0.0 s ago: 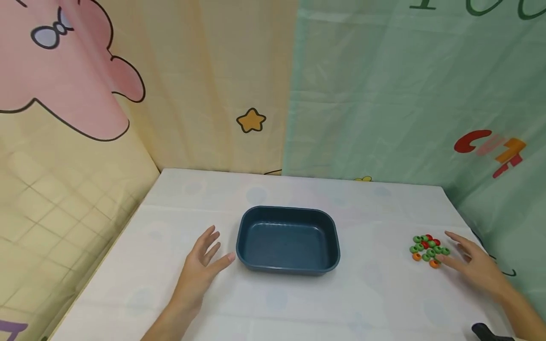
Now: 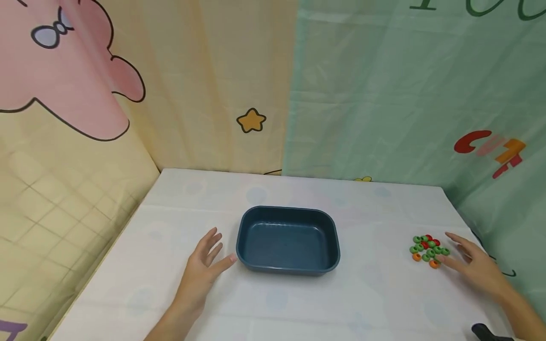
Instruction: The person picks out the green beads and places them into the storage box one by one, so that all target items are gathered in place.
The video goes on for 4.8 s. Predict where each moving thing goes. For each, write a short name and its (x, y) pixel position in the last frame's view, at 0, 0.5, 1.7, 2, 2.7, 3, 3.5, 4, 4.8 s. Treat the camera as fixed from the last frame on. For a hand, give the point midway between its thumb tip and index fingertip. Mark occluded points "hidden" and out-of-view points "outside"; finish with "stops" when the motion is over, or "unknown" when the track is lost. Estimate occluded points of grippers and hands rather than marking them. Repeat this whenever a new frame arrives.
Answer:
green bead: (446, 251) (446, 251) (448, 239) (434, 229) (382, 216) (363, 212) (338, 204) (319, 199) (276, 202)
left hand: (224, 242) (240, 251) stops
right hand: (443, 244) (444, 251) (444, 239) (431, 230) (379, 218) (359, 214) (335, 206) (315, 203) (271, 207)

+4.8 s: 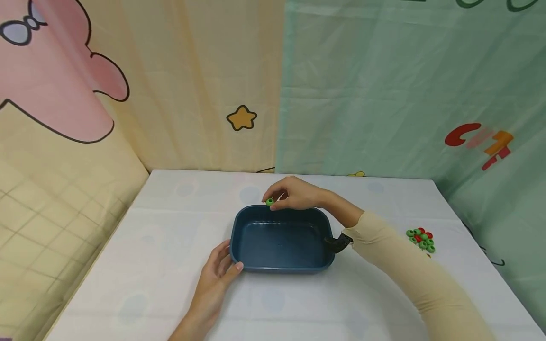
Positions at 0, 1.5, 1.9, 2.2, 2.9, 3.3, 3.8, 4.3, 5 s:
green bead: (270, 202) (247, 235) stops
right hand: (264, 207) (280, 210) (299, 207) (315, 207) (356, 207) (379, 208) (408, 222) (429, 236) (435, 248)

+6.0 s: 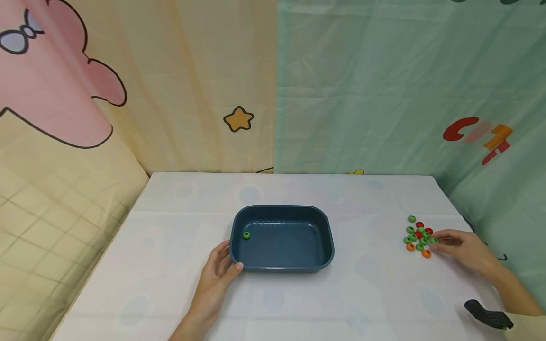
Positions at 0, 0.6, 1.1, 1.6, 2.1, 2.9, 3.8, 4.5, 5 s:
green bead: (431, 240) (418, 226) (396, 214) (372, 210) (351, 206) (328, 206) (296, 202) (261, 205) (253, 226)
right hand: (432, 243) (417, 229) (393, 217) (369, 213) (348, 211) (325, 209) (292, 206) (258, 209) (251, 210)

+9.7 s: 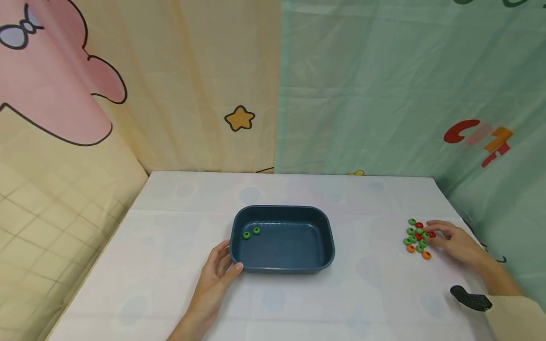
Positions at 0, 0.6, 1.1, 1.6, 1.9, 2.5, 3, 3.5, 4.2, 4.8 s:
green bead: (426, 236) (425, 231) (416, 221) (398, 213) (386, 209) (359, 206) (346, 204) (327, 201) (296, 201) (277, 205)
right hand: (426, 235) (425, 233) (414, 223) (396, 216) (383, 212) (357, 209) (344, 208) (324, 205) (292, 204) (274, 208)

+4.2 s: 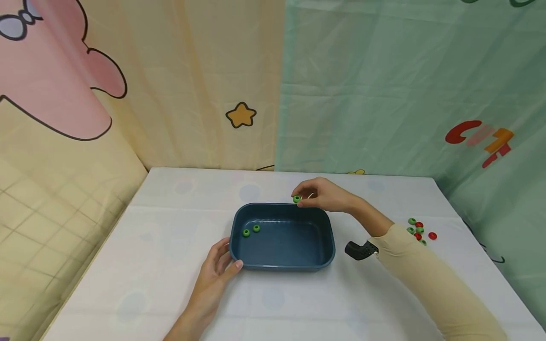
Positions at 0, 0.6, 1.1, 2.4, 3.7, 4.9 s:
green bead: (297, 199) (277, 203) (267, 203) (252, 247) stops
right hand: (293, 202) (275, 206) (264, 206) (310, 205) (391, 215) (423, 239)

